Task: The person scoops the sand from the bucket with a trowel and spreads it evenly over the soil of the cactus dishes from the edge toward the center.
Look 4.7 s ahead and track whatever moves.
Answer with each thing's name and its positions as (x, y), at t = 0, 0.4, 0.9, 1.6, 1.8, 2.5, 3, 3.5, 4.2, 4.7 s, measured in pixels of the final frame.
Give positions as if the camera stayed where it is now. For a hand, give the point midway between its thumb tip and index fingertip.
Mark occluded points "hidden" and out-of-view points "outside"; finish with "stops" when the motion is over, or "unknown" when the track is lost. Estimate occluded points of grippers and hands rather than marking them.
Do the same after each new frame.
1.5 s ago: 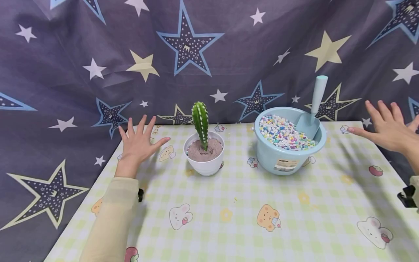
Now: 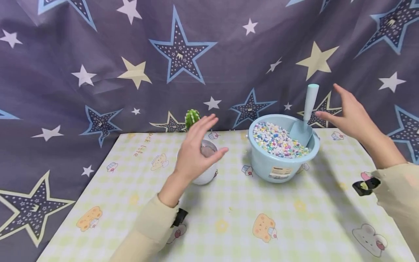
light blue plastic trowel: (306, 119) (306, 119) (306, 118) (308, 115) (310, 111) (321, 126) (323, 136) (321, 141) (318, 147) (299, 145)
left hand: (217, 133) (245, 136) (252, 135) stops
right hand: (319, 96) (316, 87) (303, 84) (300, 88) (310, 84) (346, 105) (348, 123) unknown

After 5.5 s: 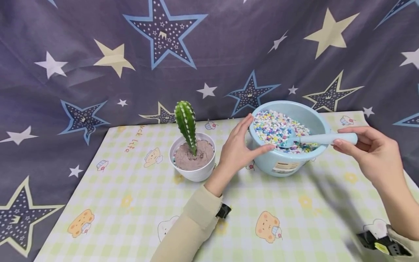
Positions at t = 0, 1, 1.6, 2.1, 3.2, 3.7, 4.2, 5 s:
light blue plastic trowel: (308, 139) (310, 139) (320, 135) (319, 136) (317, 139) (315, 137) (312, 136) (303, 137)
right hand: (329, 136) (334, 141) (344, 143) (346, 141) (346, 142) (343, 140) (342, 139) (331, 138)

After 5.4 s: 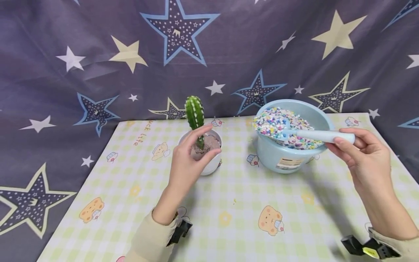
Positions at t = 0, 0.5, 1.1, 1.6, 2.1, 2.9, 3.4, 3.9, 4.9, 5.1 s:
light blue plastic trowel: (302, 134) (293, 133) (282, 131) (274, 130) (265, 126) (252, 125) (248, 125) (244, 129) (241, 132) (241, 132)
left hand: (211, 137) (193, 138) (186, 141) (184, 145) stops
right hand: (331, 135) (322, 134) (311, 131) (301, 127) (294, 122) (277, 116) (271, 116) (265, 118) (259, 120) (258, 120)

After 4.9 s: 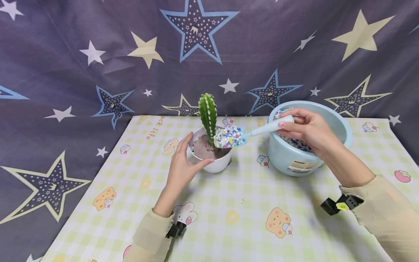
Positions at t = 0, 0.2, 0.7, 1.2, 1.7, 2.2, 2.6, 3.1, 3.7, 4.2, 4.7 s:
right hand: (273, 120) (272, 120) (271, 120) (269, 120) (268, 120) (267, 120) (266, 120) stops

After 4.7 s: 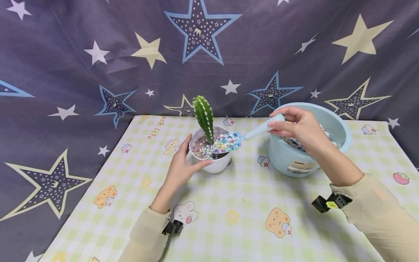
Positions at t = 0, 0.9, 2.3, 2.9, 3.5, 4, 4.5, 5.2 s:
light blue plastic trowel: (248, 135) (244, 136) (239, 135) (236, 134) (235, 133) (231, 134) (231, 134) (245, 134)
right hand: (264, 121) (261, 119) (252, 116) (249, 114) (248, 112) (244, 113) (244, 111) (260, 109)

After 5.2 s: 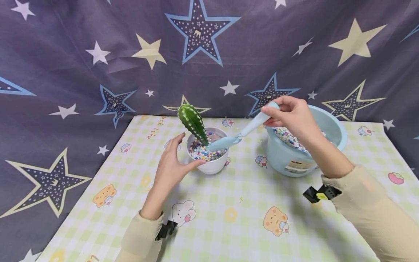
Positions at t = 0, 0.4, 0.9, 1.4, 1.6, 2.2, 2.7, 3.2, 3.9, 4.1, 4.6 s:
light blue plastic trowel: (243, 133) (253, 127) (267, 120) (285, 118) (291, 117) (304, 117) (312, 118) (323, 121) (337, 124) (340, 123) (352, 124)
left hand: (189, 146) (189, 147) (199, 148) (212, 147) (216, 146) (229, 141) (239, 139) (250, 136) (264, 131) (265, 130) (269, 128)
right hand: (258, 109) (272, 107) (292, 103) (314, 103) (320, 103) (333, 103) (343, 106) (357, 110) (372, 115) (377, 115) (391, 113)

